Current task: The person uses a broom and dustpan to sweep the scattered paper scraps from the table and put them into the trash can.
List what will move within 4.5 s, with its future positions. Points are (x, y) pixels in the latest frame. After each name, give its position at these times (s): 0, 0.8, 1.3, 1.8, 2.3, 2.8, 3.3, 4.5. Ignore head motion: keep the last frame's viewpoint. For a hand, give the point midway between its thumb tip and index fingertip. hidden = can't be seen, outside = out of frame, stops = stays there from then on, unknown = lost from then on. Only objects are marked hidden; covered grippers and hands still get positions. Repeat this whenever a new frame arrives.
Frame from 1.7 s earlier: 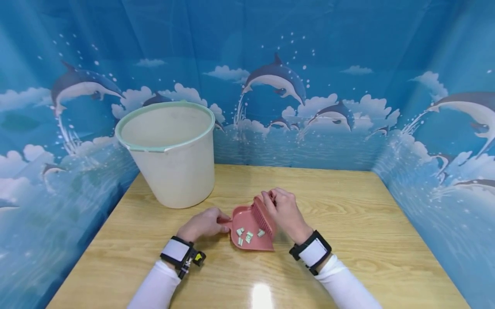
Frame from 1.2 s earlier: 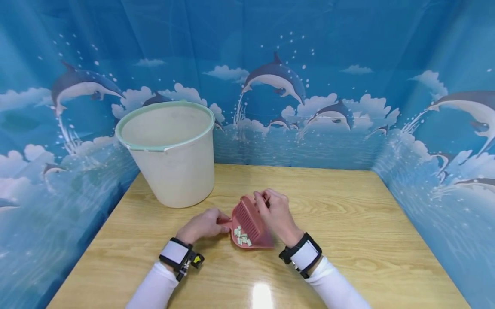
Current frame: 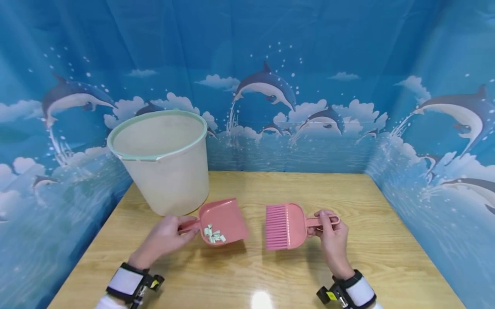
pink dustpan: (221, 222) (212, 190) (208, 174) (190, 151) (164, 136) (159, 136) (155, 134) (149, 122)
pile of paper scraps: (214, 234) (206, 204) (200, 187) (183, 164) (161, 145) (159, 148) (156, 152) hidden
left hand: (197, 227) (186, 200) (179, 181) (162, 158) (139, 143) (136, 143) (136, 144) (130, 133)

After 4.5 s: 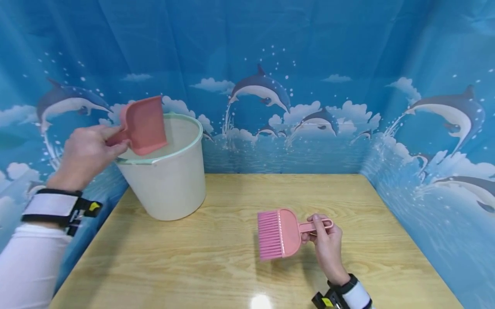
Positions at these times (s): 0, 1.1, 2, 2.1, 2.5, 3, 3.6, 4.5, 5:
pink dustpan: (144, 125) (190, 138) (244, 216) (245, 220) (249, 233) stops
pink hand broom: (284, 233) (286, 232) (297, 228) (299, 228) (296, 228) (292, 228) (274, 221) (255, 235) (253, 236)
left hand: (125, 136) (164, 154) (222, 217) (223, 221) (231, 231) stops
right hand: (310, 218) (313, 217) (326, 218) (327, 217) (324, 218) (319, 218) (284, 225) (250, 258) (248, 267)

